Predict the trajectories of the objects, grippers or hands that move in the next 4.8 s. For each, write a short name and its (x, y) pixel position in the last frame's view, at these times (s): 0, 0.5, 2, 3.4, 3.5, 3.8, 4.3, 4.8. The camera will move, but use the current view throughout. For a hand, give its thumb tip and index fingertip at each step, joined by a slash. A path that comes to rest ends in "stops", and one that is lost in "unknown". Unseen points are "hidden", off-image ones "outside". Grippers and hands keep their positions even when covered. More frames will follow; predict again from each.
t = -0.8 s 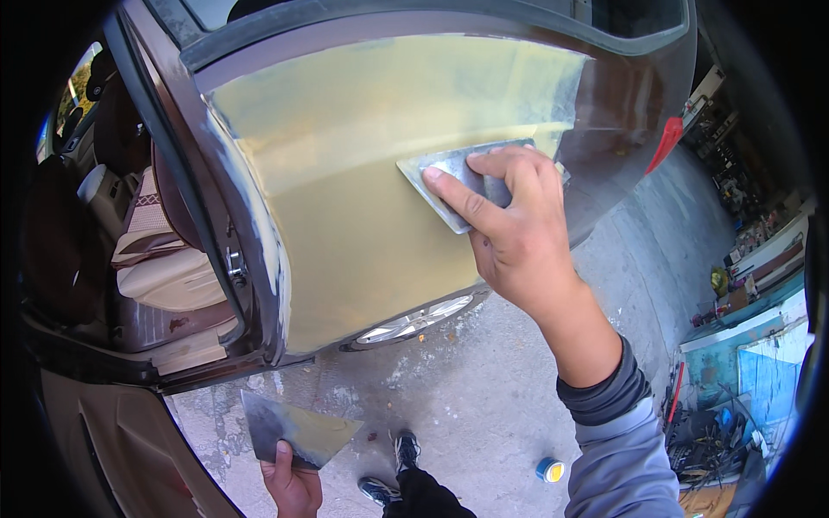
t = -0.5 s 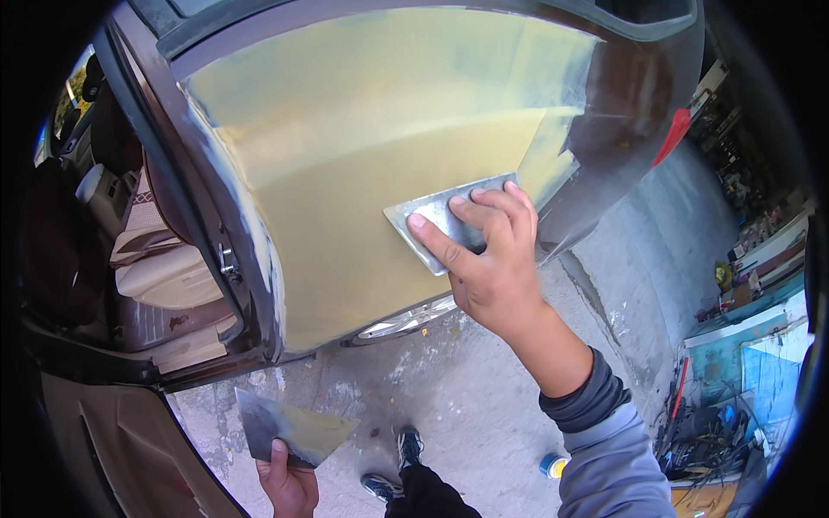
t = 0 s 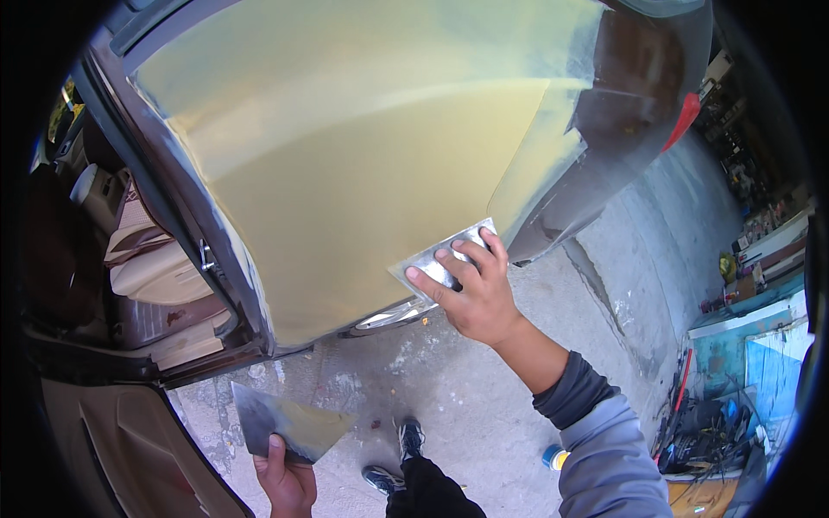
small metal putty spreader: (444, 259) (561, 165) (491, 230) (611, 119) (608, 118) (591, 133) (527, 215) (530, 270)
wide metal scraper with yellow filler: (285, 425) (292, 422) (304, 405) (335, 379) (335, 378) (329, 379) (319, 381) (353, 374)
left hand: (273, 439)/(266, 414) (277, 435)/(271, 410) (286, 418)/(283, 395) (301, 397)/(309, 344) (299, 398)/(310, 346) (294, 395)/(309, 349) (288, 394)/(300, 358) (321, 391)/(325, 348)
right hand: (447, 289)/(413, 274) (565, 196)/(541, 156) (488, 257)/(458, 244) (618, 157)/(617, 111) (615, 153)/(613, 107) (584, 172)/(575, 125) (526, 249)/(513, 212) (533, 293)/(530, 255)

